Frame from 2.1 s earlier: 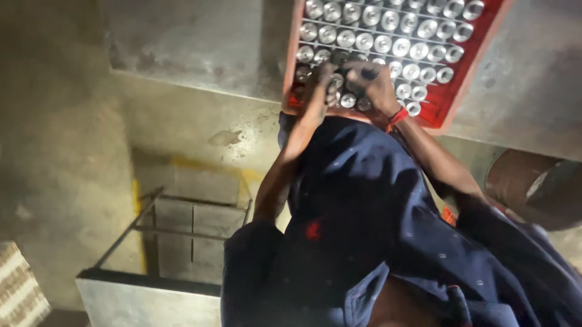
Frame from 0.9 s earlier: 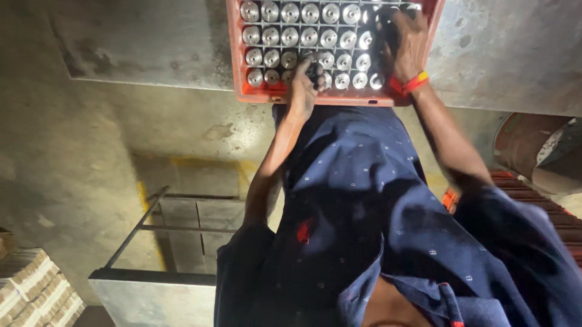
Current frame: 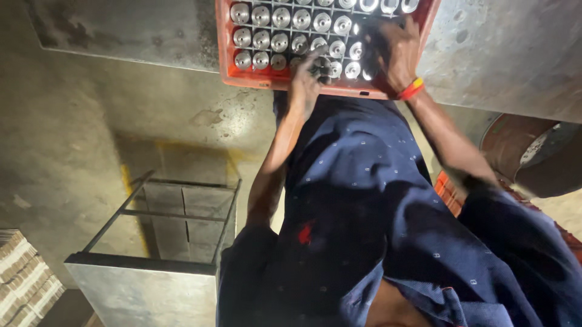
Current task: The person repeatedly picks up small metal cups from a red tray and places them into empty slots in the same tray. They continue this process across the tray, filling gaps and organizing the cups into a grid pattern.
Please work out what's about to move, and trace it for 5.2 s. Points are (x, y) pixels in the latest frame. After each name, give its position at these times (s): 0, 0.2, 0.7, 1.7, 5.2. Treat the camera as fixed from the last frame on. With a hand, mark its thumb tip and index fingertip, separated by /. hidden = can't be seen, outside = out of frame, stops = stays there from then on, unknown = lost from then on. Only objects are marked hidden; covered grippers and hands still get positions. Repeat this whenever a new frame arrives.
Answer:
bunch of small black rings: (320, 68) (319, 78) (325, 82) (319, 77) (286, 65)
left hand: (312, 59)/(325, 48) (309, 64)/(316, 60) (328, 73)/(326, 46) (317, 53)/(323, 65) (282, 46)/(289, 42)
right hand: (372, 43)/(370, 31) (369, 41)/(364, 28) (335, 75)/(329, 74) (365, 56)/(364, 42) unknown

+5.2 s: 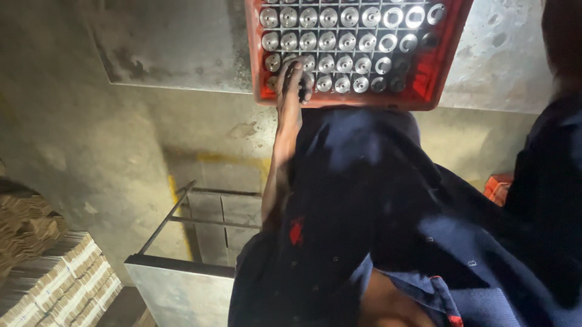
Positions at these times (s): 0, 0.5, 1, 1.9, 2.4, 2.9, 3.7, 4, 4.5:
bunch of small black rings: (304, 85) (309, 75) (351, 61) (354, 63) (331, 49) (330, 49) (324, 54) (325, 54) (333, 61)
left hand: (298, 66)/(306, 61) (306, 53)/(311, 49) (337, 35)/(356, 31) (343, 32)/(366, 24) (313, 34)/(331, 11) (311, 34)/(330, 10) (307, 40)/(324, 18) (308, 38)/(325, 15) (320, 40)/(342, 20)

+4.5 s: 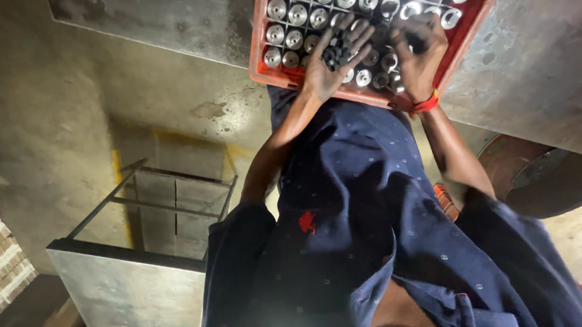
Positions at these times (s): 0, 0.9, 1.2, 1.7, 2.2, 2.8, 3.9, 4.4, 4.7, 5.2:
bunch of small black rings: (337, 53) (345, 69) (323, 57) (341, 67) (322, 64) (345, 75) (338, 64) (332, 78) (305, 70) (313, 63)
left hand: (328, 26)/(354, 8) (349, 47)/(356, 50) (316, 36)/(333, 34) (342, 46)/(350, 52) (316, 42)/(328, 50) (346, 53)/(350, 41) (335, 41)/(324, 14) (329, 57)/(332, 47) (295, 62)/(310, 53) (303, 41)/(318, 56)
right hand: (390, 36)/(394, 25) (357, 49)/(356, 43) (363, 64)/(371, 49) (364, 51)/(365, 40) (358, 77)/(354, 65) (355, 61)/(360, 51) (348, 47)/(345, 40) (346, 56)/(349, 49) (371, 32)/(369, 22) (342, 56)/(340, 37)

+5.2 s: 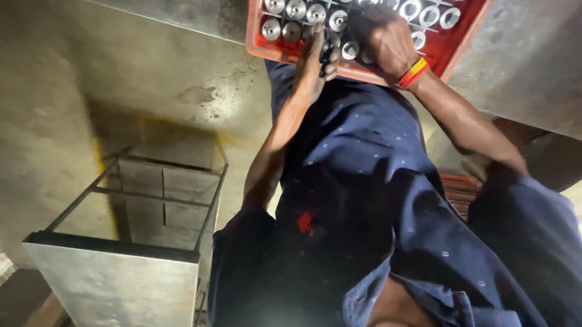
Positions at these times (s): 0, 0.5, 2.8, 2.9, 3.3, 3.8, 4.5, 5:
bunch of small black rings: (326, 53) (347, 60) (288, 63) (287, 51) (294, 50) (308, 40) (304, 40) (297, 36)
left hand: (317, 28)/(332, 45) (346, 35)/(353, 54) (280, 32)/(291, 41) (282, 22)/(296, 24) (297, 15)/(309, 40) (304, 14)/(313, 23) (306, 13)/(315, 13) (294, 7)/(304, 11)
right hand: (359, 47)/(359, 24) (361, 32)/(363, 24) unknown

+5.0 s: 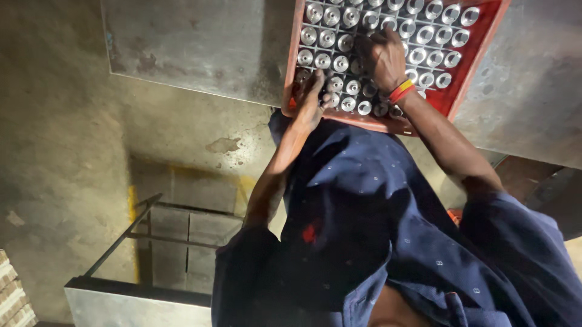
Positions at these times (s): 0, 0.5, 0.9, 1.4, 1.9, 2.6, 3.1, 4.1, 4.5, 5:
bunch of small black rings: (324, 92) (327, 103) (322, 101) (317, 109) (324, 108) (314, 113) (327, 122) (328, 97) (307, 97) (328, 88)
left hand: (321, 70)/(329, 73) (326, 84)/(336, 79) (321, 83)/(333, 81) (317, 89)/(323, 94) (326, 92)/(336, 83) (312, 91)/(318, 101) (330, 102)/(343, 94) (291, 80)/(336, 63) (270, 83)/(313, 64) (290, 81)/(316, 59)
right hand: (367, 50)/(359, 35) (363, 82)/(360, 71) (360, 75)/(355, 64) (356, 99)/(356, 87) (354, 108)/(360, 88) (362, 115)/(355, 99) (349, 113)/(349, 104) (334, 113)/(346, 104) (357, 94)/(353, 83) (337, 100)/(341, 85)

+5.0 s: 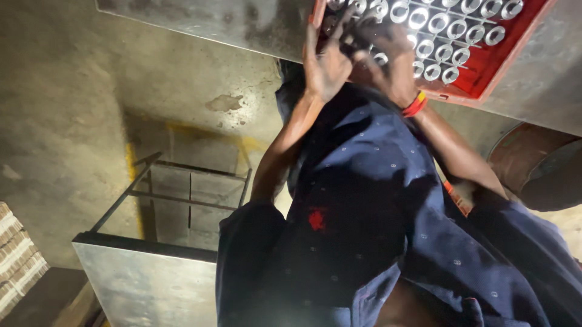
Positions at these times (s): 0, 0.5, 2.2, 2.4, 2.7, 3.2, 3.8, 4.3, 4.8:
bunch of small black rings: hidden hidden hidden hidden hidden (500, 4) (357, 34) (348, 40) (333, 39)
left hand: (305, 31)/(336, 5) (273, 46)/(320, 16) unknown
right hand: (357, 55)/(364, 36) (390, 25)/(385, 15) unknown

